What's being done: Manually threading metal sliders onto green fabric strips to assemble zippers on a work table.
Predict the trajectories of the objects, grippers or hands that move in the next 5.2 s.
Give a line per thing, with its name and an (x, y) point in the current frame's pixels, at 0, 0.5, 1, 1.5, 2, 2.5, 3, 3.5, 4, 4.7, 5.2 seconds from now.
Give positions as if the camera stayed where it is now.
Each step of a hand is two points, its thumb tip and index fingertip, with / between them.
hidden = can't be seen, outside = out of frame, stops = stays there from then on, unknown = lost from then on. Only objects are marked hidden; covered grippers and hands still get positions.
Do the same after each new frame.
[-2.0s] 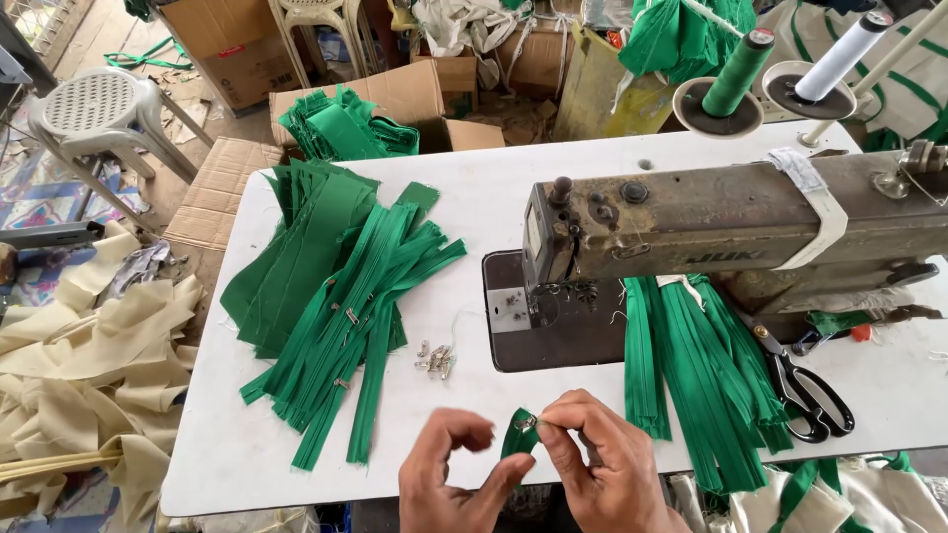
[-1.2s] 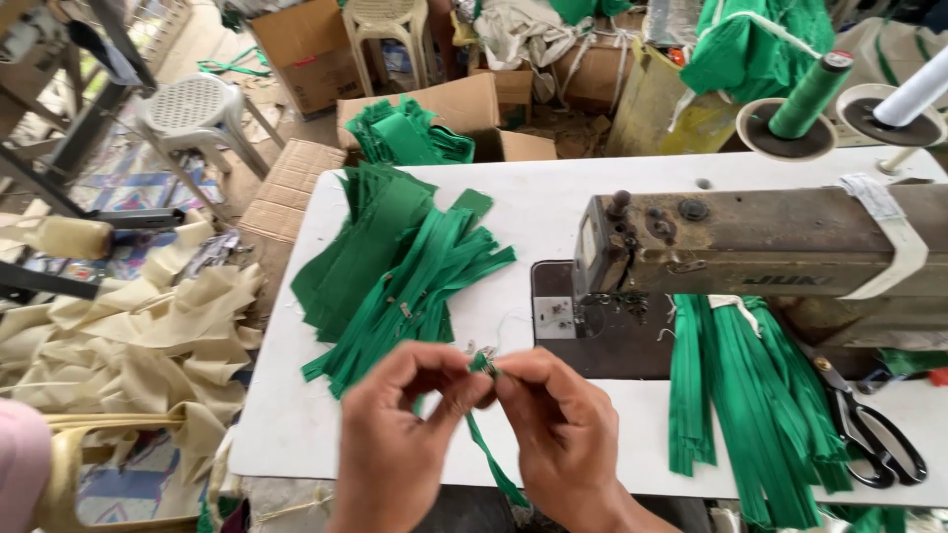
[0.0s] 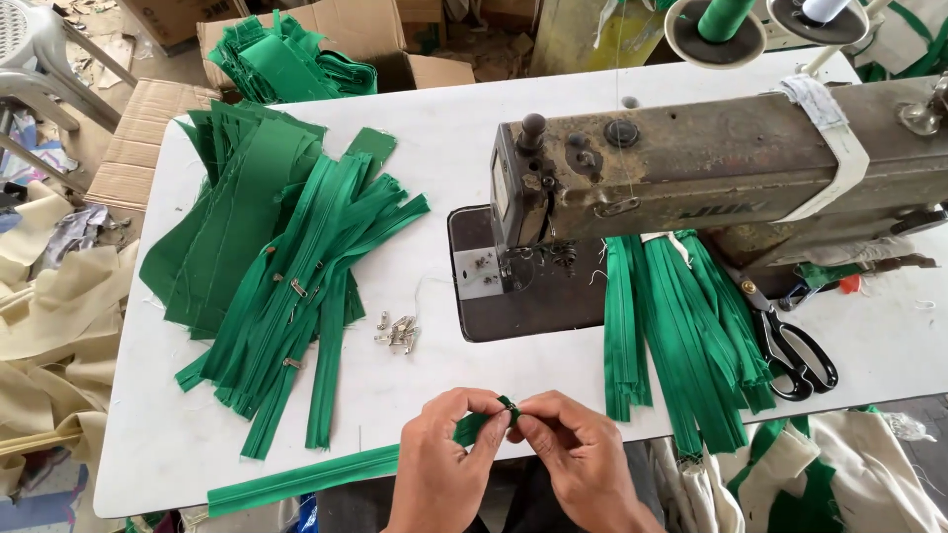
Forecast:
green zipper strip: (355, 466) (381, 481) (382, 481) (380, 483) (380, 505) (375, 507) (381, 502) (383, 500) (367, 506) (375, 510) (374, 490)
small metal zipper slider: (512, 410) (507, 422) (510, 424) (510, 425) (513, 422) (508, 423) (506, 431) (504, 439) (502, 447) (513, 456) (513, 459)
left hand: (502, 417)/(500, 419) (497, 430)/(495, 433) (499, 431)/(495, 438) (499, 431)/(500, 431) (506, 428)/(505, 439) (497, 432)/(496, 442) (506, 442)/(504, 450) (506, 456)/(504, 464) (494, 455)/(494, 463) (503, 465)/(498, 471) (510, 473)/(503, 485)
right hand: (520, 423)/(511, 417) (517, 418)/(510, 386) (519, 421)/(508, 397) (515, 430)/(522, 433) (523, 423)/(525, 432) (516, 422)/(519, 439) (513, 423)/(521, 441) (518, 428)/(528, 444) (505, 455)/(508, 457) (524, 452)/(533, 461) (517, 463)/(530, 472)

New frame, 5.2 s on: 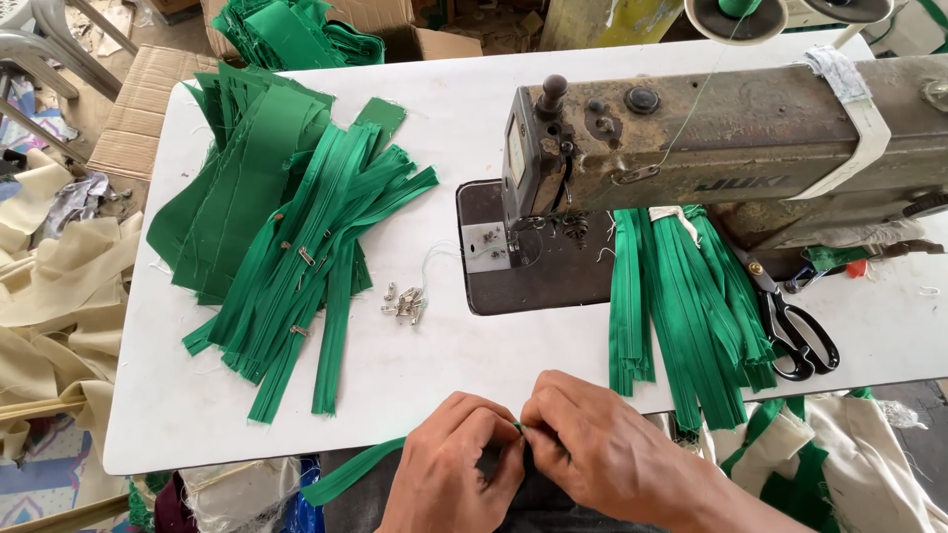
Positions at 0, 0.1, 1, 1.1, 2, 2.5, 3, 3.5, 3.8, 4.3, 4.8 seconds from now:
green zipper strip: (382, 450) (382, 449) (386, 469) (386, 471) (470, 457) (477, 445) (486, 447) (485, 443) (490, 444) (492, 423) (497, 441)
small metal zipper slider: (519, 425) (519, 426) (519, 432) (522, 431) (517, 426) (514, 423) hidden hidden hidden hidden (509, 393)
left hand: (516, 438)/(509, 449) (512, 437)/(509, 443) (510, 441)/(508, 442) (514, 439)/(511, 441) (517, 441)/(503, 452) (505, 434)/(504, 435) (502, 445)/(504, 442) (509, 440)/(501, 441) (513, 441)/(509, 438) (518, 413)/(513, 415) (510, 404)/(499, 409)
right hand: (523, 428)/(536, 437) (524, 424)/(534, 437) (531, 430)/(533, 438) (533, 429)/(537, 437) (536, 431)/(539, 438) (527, 426)/(518, 409) (525, 427)/(522, 409) (533, 409)/(526, 395) (530, 428)/(519, 402) (528, 414)/(521, 405) (529, 401)/(523, 378)

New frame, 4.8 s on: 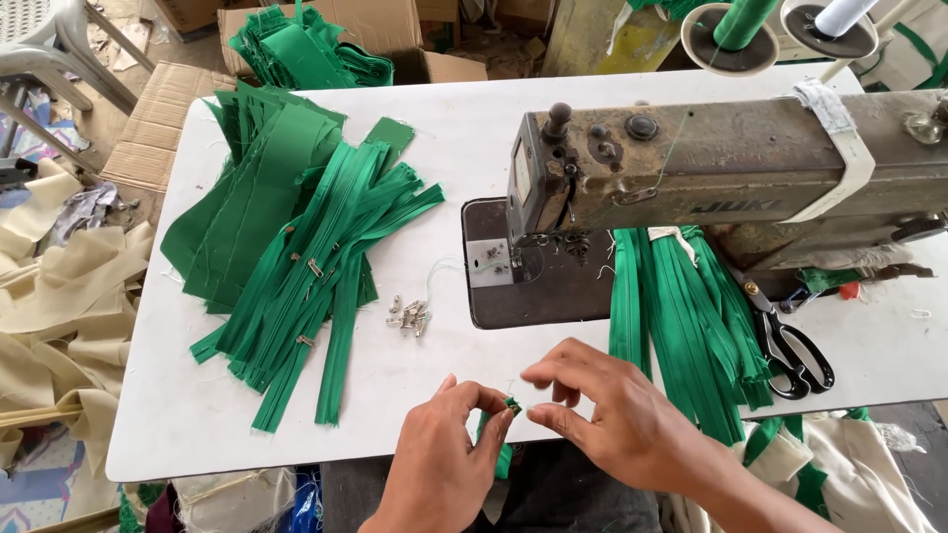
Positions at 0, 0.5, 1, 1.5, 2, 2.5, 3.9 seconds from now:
green zipper strip: (498, 450) (506, 454) (492, 436) (490, 430) (493, 433) (488, 426) (317, 271)
small metal zipper slider: (510, 403) (524, 414) (528, 411) (530, 413) (506, 416) (499, 420) (315, 269)
left hand: (510, 414)/(500, 418) (519, 416)/(513, 425) (520, 414)/(515, 425) (523, 418)/(521, 422) (505, 424)/(500, 436) (489, 421)/(490, 435) (306, 288)/(304, 279)
right hand: (530, 410)/(524, 388) (527, 412)/(534, 418) (534, 410)/(543, 418) (536, 412)/(540, 418) (549, 368)/(552, 381) (523, 367)/(524, 372) (513, 365)/(504, 363)

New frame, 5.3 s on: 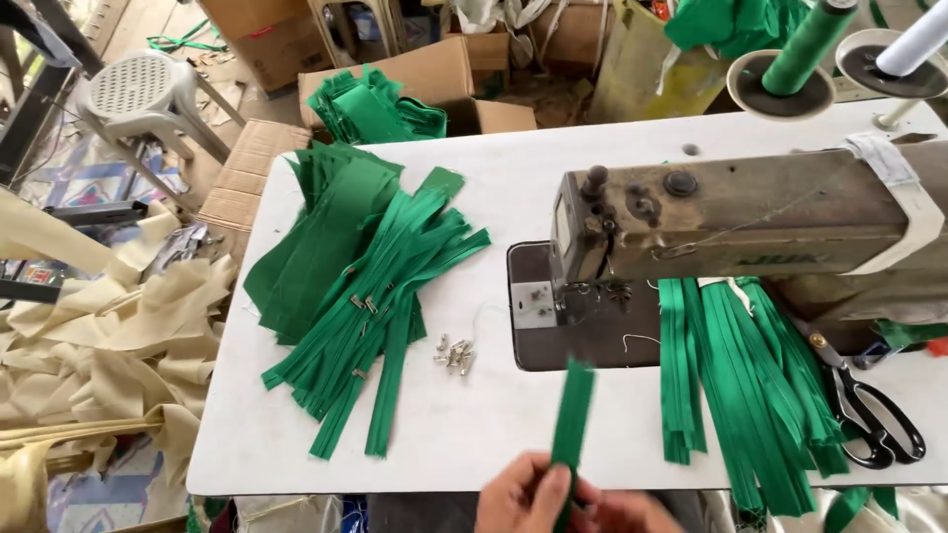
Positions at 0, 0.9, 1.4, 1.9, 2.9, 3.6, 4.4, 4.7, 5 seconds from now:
green zipper strip: (567, 452) (505, 501) (510, 487) (516, 471) (510, 503) (531, 481) (521, 481) (532, 490) (537, 491)
small metal zipper slider: hidden hidden hidden hidden hidden (441, 359) (463, 393) (497, 430) (481, 434)
left hand: (562, 462)/(578, 473) (493, 499)/(496, 494) unknown
right hand: (601, 484)/(579, 475) (467, 372)/(470, 310) (551, 348)/(576, 308) (587, 298)/(636, 306) (515, 459)/(511, 448) (535, 449)/(536, 449) (511, 435)/(514, 438) (520, 439)/(522, 443) (529, 450)/(530, 452)

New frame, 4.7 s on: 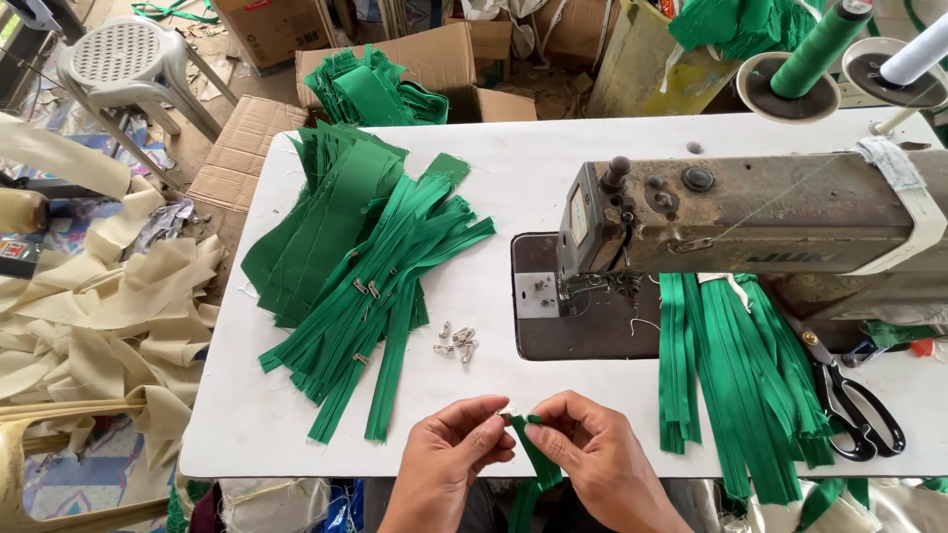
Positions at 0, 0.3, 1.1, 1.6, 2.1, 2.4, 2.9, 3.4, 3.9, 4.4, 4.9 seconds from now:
green zipper strip: (539, 477) (545, 478) (531, 491) (527, 495) (529, 500) (535, 504) (539, 498) (538, 498) (537, 494) (531, 493) (524, 495)
small metal zipper slider: (504, 417) (491, 421) (509, 434) (513, 440) (514, 445) (517, 449) (523, 442) (526, 447) (530, 438) (522, 434) (515, 437)
left hand: (499, 418)/(507, 400) (492, 422)/(509, 403) (509, 445)/(515, 421) (511, 447)/(515, 432) (511, 453)/(516, 440) (513, 456)/(516, 440) (521, 453)/(525, 439) (521, 454)/(533, 434) (523, 452)/(529, 439) (517, 453)/(522, 437) (514, 441)/(518, 432)
right hand: (529, 427)/(529, 431) (537, 437)/(538, 440) (532, 453)/(523, 457) (533, 454)/(527, 459) (531, 454)/(526, 464) (533, 453)/(527, 459) (530, 452)/(523, 442) (534, 450)/(525, 449) (534, 445)/(526, 440) (530, 439)/(522, 435) (511, 459)/(508, 439)

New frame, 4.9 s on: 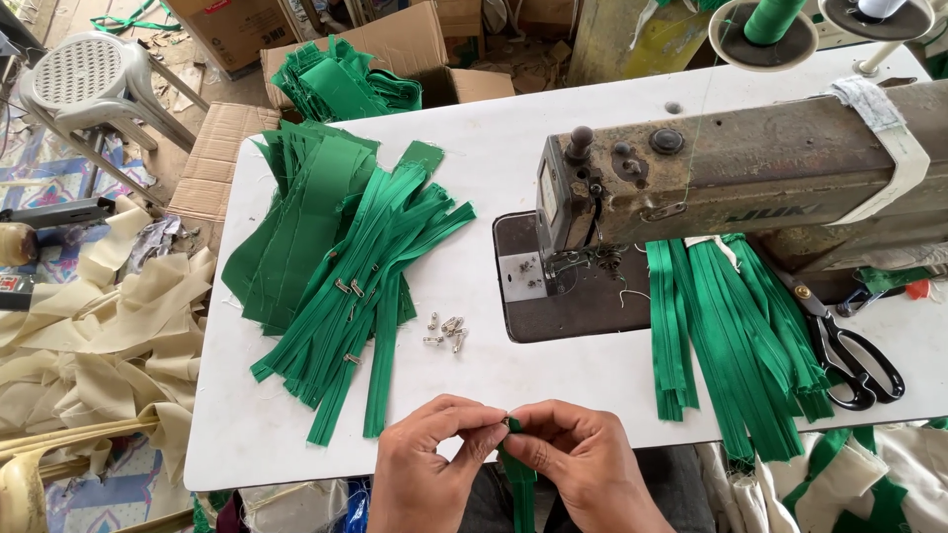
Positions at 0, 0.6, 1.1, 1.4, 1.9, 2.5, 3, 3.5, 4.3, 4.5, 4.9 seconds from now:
left hand: (504, 428)/(507, 418) (499, 427)/(504, 423) (508, 431)/(497, 411) (497, 429)/(486, 424) (492, 432)/(485, 428) (491, 436)/(480, 433) (497, 437)/(480, 435) (496, 432)/(470, 429) (506, 426)/(507, 421) (500, 429)/(504, 433) (497, 432)/(498, 439)
right hand: (506, 445)/(502, 425) (515, 439)/(504, 427) (518, 421)/(512, 425) (518, 427)/(511, 428) (519, 436)/(510, 431) (519, 438)/(507, 433) (515, 441)/(508, 437) (511, 431)/(508, 437) (519, 417)/(513, 421) (517, 424)/(515, 432) (517, 428)/(511, 435)

